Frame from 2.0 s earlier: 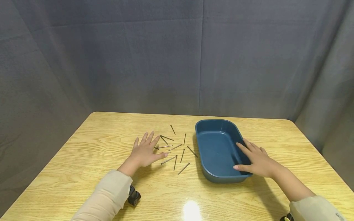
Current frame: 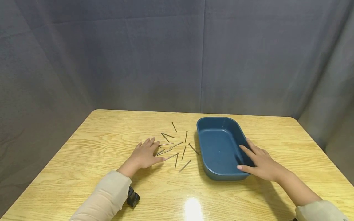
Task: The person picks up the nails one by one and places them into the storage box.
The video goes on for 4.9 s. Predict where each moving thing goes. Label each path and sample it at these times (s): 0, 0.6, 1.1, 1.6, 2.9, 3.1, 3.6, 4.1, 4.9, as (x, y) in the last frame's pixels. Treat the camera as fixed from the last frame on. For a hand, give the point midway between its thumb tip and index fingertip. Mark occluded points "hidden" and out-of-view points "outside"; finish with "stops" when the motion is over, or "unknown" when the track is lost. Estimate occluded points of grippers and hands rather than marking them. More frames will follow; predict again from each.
left hand: (164, 147) (161, 148) (159, 149) (158, 151) stops

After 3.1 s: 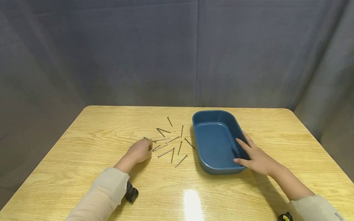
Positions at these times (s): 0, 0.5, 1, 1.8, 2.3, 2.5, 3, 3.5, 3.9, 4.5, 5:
thin metal nail: (155, 149) (154, 148) (153, 149) (156, 147) (160, 147) (164, 149) (172, 150) (178, 150) (182, 150) (188, 150) (191, 150)
left hand: (153, 149) (152, 149) (151, 150) (153, 150) (157, 150) (160, 150) (167, 151) (172, 151) (176, 150) (184, 150) (187, 150)

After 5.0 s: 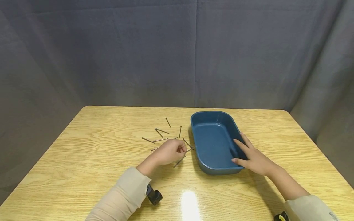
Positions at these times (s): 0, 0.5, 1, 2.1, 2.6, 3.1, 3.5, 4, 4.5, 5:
thin metal nail: (190, 150) (197, 148) (202, 148) (208, 146) (213, 146) (218, 148) (218, 150) (220, 156) hidden hidden
left hand: (185, 150) (190, 150) (194, 149) (201, 147) (205, 148) (208, 149) (209, 150) (211, 154) (213, 158) (215, 160)

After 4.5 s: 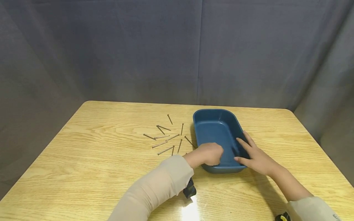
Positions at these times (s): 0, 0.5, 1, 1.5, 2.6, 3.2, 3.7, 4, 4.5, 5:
left hand: (215, 157) (217, 159) (218, 160) (219, 160) (220, 162) (223, 154) (221, 152) (218, 151) (211, 148) (204, 146)

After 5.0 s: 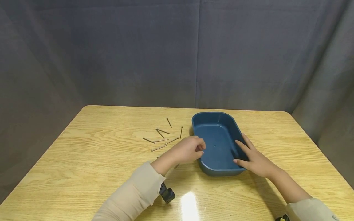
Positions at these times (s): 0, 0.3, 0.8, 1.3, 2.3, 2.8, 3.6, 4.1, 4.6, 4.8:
thin metal nail: (177, 166) (177, 166) (177, 166) (179, 164) (183, 159) (183, 160) (186, 161) (187, 156) (187, 151) (189, 151)
left hand: (203, 149) (197, 147) (191, 150) (185, 155) (179, 159) (179, 159) (180, 159) (179, 154) (181, 151) (182, 150)

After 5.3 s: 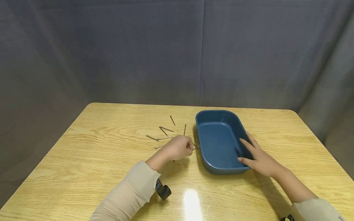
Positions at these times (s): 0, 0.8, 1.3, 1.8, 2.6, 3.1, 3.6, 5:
thin metal nail: (196, 148) (209, 147) (217, 147) (222, 150) (226, 156) (225, 160) (226, 163) (229, 164)
left hand: (190, 148) (204, 147) (211, 147) (215, 150) (218, 153) (220, 158) (222, 157) (224, 159)

